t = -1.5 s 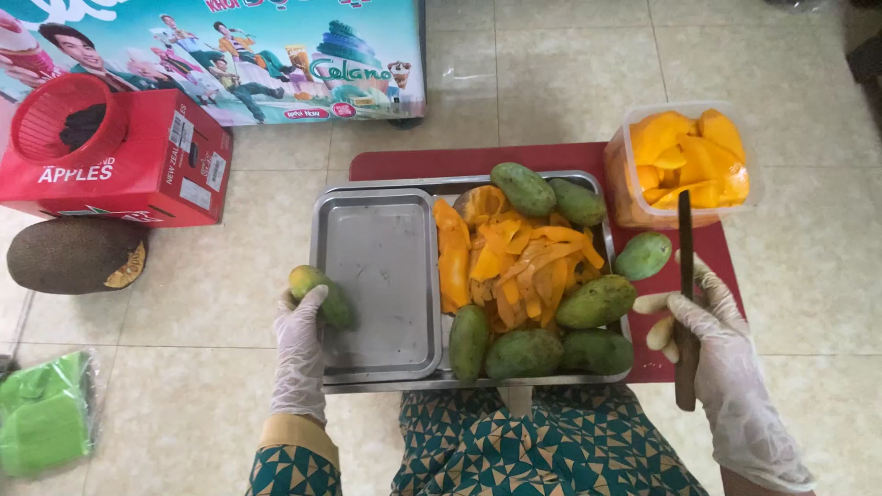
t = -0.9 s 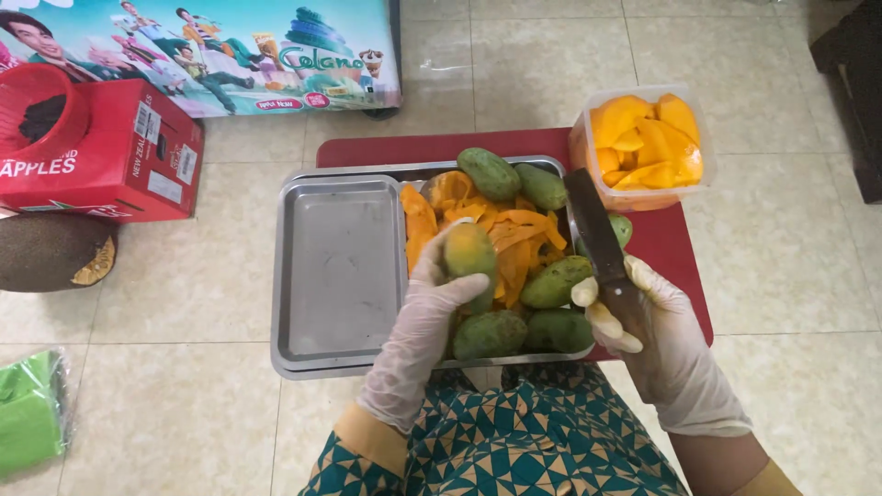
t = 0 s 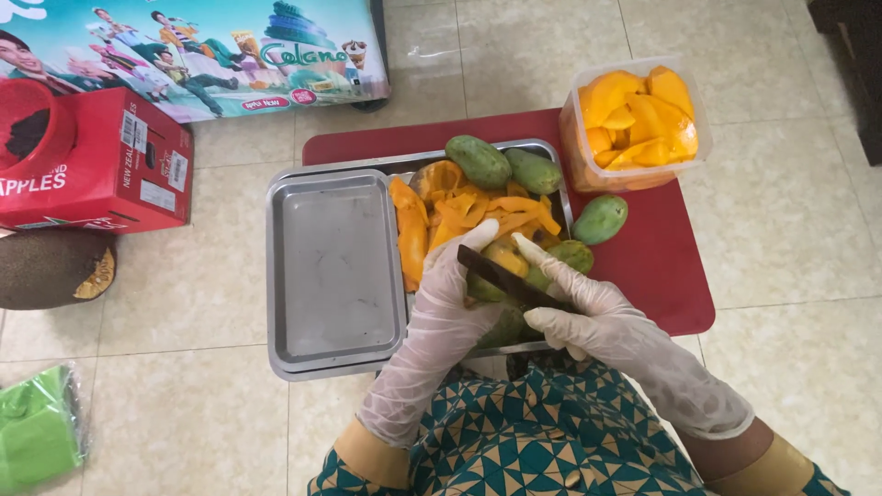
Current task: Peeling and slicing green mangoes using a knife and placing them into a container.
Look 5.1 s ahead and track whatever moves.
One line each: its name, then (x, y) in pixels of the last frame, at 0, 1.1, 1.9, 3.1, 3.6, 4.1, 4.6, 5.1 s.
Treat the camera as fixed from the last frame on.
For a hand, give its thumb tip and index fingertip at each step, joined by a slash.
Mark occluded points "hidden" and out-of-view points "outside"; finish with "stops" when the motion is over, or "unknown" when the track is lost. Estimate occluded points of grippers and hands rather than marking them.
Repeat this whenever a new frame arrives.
green-yellow mango: (496, 270) (476, 245) (481, 246) (468, 247) (470, 256) (468, 259) stops
dark-bladed knife: (537, 299) (519, 282) (520, 258) (502, 236) (491, 226) (492, 225) (496, 224) (499, 228)
left hand: (518, 237)/(489, 221) (453, 253)/(459, 218) (458, 206)/(470, 202) (453, 203)/(457, 179) (453, 210)/(458, 185) (463, 219)/(471, 184) (467, 233)/(481, 186) (487, 248)/(481, 219)
right hand: (527, 324)/(520, 253) (508, 306)/(508, 246) (509, 278)/(496, 216) (492, 253)/(475, 197) (486, 247)/(471, 206) (489, 244)/(471, 202) (499, 241)/(477, 200) (499, 248)/(478, 206)

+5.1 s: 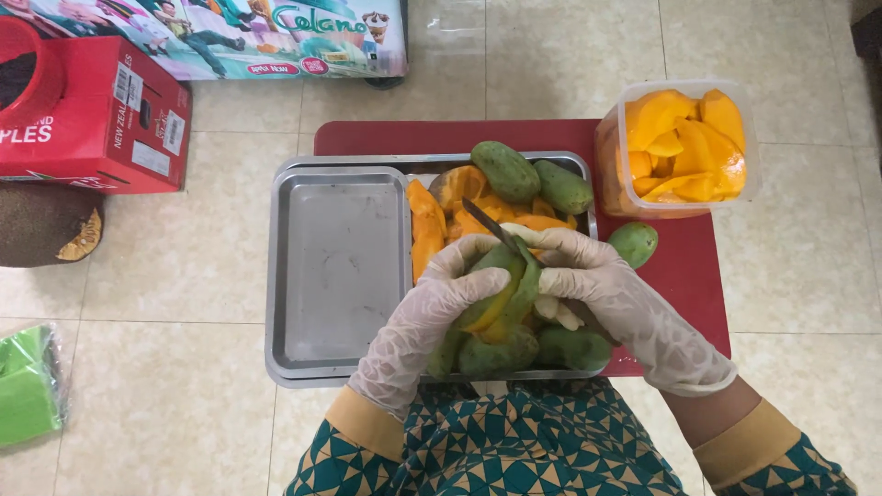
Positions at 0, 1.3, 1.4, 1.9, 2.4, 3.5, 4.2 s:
green-yellow mango: (495, 292) (465, 250) (463, 249) (472, 251) (481, 261) (467, 263) (490, 275)
dark-bladed knife: (529, 258) (533, 304) (534, 302) (534, 292) (520, 262) (535, 330) (535, 293)
left hand: (514, 279)/(509, 243) (447, 214)/(471, 230) (447, 214)/(468, 229) (448, 209)/(464, 225) (451, 213)/(468, 220) (448, 229)/(460, 239) (461, 235)/(472, 238)
right hand: (528, 281)/(508, 229) (502, 319)/(500, 240) (509, 324)/(505, 245) (513, 319)/(503, 247) (499, 277)/(488, 219) (501, 348)/(496, 268) (507, 306)/(509, 240)

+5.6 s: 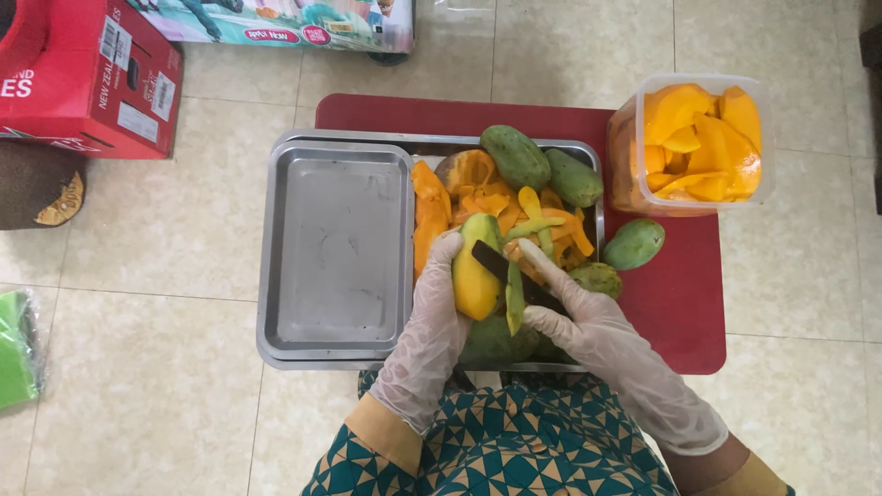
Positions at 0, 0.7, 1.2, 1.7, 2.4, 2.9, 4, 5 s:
green-yellow mango: (478, 267) (507, 294) (471, 257) (476, 254) (487, 249) (493, 254) (490, 259) (496, 269)
dark-bladed knife: (547, 300) (546, 258) (545, 317) (542, 317) (532, 280) (542, 267) (566, 271) (557, 268)
left hand: (462, 236)/(466, 230) (498, 269)/(505, 245) (459, 228)/(471, 220) (447, 224)/(469, 234) (459, 216)/(477, 225) (471, 210)/(484, 218) (485, 218)/(497, 205) (490, 231)/(505, 210)
right hand: (517, 304)/(522, 234) (522, 251)/(511, 229) (518, 333)/(522, 255) (522, 336)/(531, 259) (512, 291)/(513, 226) (528, 284)/(523, 221) (559, 264)/(541, 230) (543, 279)/(538, 226)

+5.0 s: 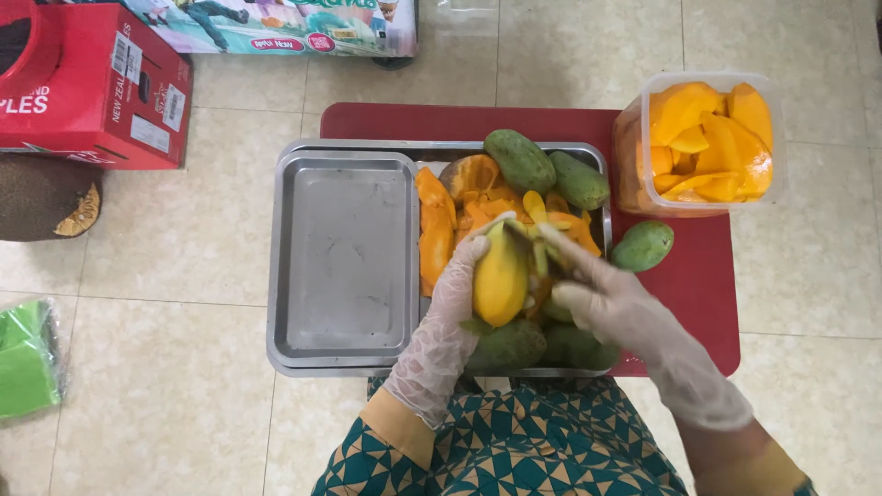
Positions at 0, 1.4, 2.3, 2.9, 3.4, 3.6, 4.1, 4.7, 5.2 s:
green-yellow mango: (502, 276) (491, 247) (493, 253) (506, 251) (516, 260) (518, 266) (527, 278) (498, 245) (500, 248)
dark-bladed knife: (564, 273) (549, 318) (567, 313) (573, 301) (571, 280) (572, 281) (595, 288) (570, 320) (563, 309)
left hand: (495, 238)/(510, 216) (475, 206)/(483, 227) (475, 220)/(488, 229) (490, 226)/(497, 226) (512, 228)/(516, 207) (516, 233)/(520, 208) (524, 246)/(539, 218) (487, 216)/(493, 224) (492, 222)/(501, 229)
right hand: (549, 285)/(543, 231) (522, 334)/(535, 254) (537, 328)/(546, 253) (532, 310)/(537, 240) (542, 290)/(546, 224) (548, 287)/(551, 222) (562, 257)/(557, 261) (543, 325)/(542, 265) (537, 321)/(549, 251)

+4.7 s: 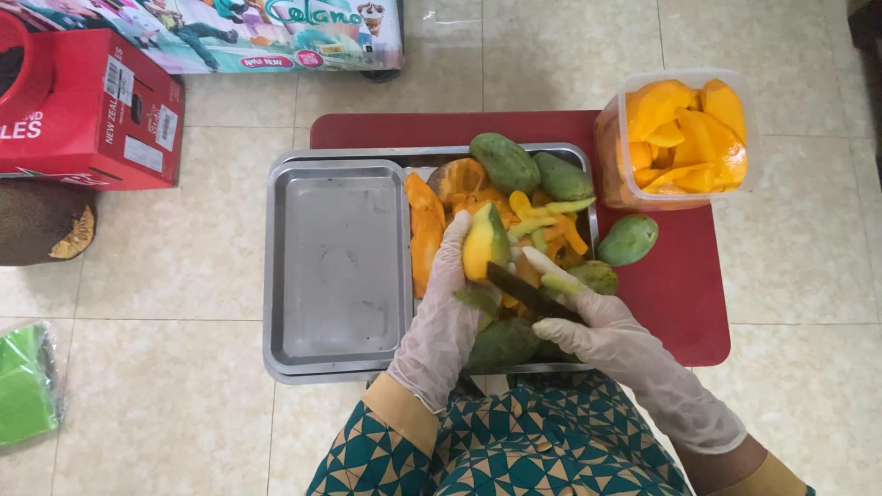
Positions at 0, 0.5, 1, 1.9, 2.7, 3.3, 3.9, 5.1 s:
green-yellow mango: (485, 244) (487, 245) (490, 247) (499, 259) (498, 264) (493, 234) (462, 201) (482, 237)
dark-bladed knife: (555, 311) (550, 301) (551, 283) (555, 272) (556, 258) (575, 267) (556, 319) (555, 297)
left hand: (472, 215)/(479, 223) (477, 220)/(487, 228) (477, 221)/(488, 222) (488, 227)/(496, 209) (492, 239)/(498, 221) (487, 218)/(476, 192) (442, 183)/(428, 178) (468, 205)/(485, 218)
right hand: (529, 317)/(526, 259) (525, 315)/(534, 246) (528, 294)/(533, 227) (531, 285)/(534, 218) (531, 268)/(537, 208) (561, 243)/(545, 223) (550, 298)/(534, 279) (526, 311)/(527, 234)

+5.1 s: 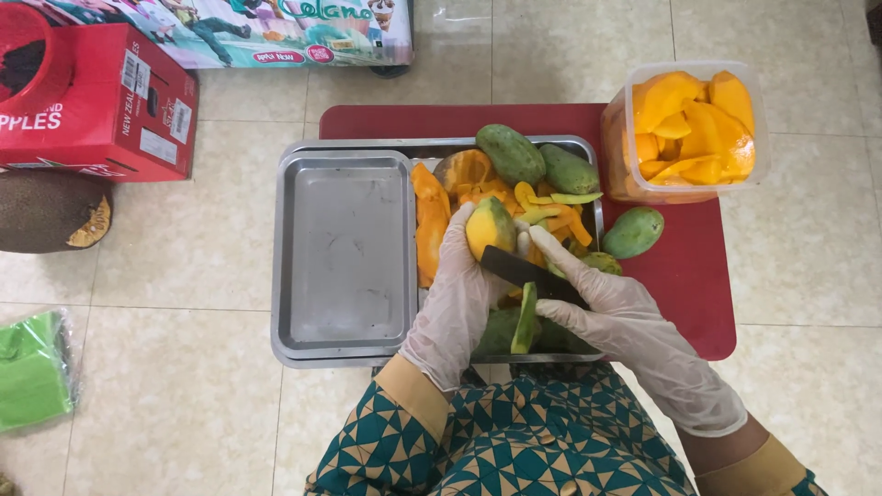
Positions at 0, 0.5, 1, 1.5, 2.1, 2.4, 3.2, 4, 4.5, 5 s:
green-yellow mango: (491, 231) (503, 237) (506, 230) (512, 235) (507, 234) (511, 238) (490, 240) (502, 270) (482, 248) (489, 243)
dark-bladed knife: (562, 291) (569, 270) (563, 263) (566, 247) (564, 251) (563, 241) (544, 235) (571, 259) (577, 245) (555, 301)
left hand: (477, 199)/(494, 213) (496, 205)/(505, 213) (492, 202)/(508, 208) (508, 203)/(515, 205) (496, 201)/(509, 199) (494, 199)/(514, 204) (477, 201)/(497, 216) (498, 238)/(529, 250) (470, 219)/(498, 226) (481, 213)/(497, 224)
right hand: (533, 304)/(535, 228) (535, 282)/(533, 210) (537, 278)/(537, 213) (545, 262)/(544, 204) (535, 257)/(537, 203) (540, 247)/(541, 199) (520, 235)/(517, 192) (532, 230)/(525, 199) (554, 253)/(555, 210) (521, 314)/(522, 242)

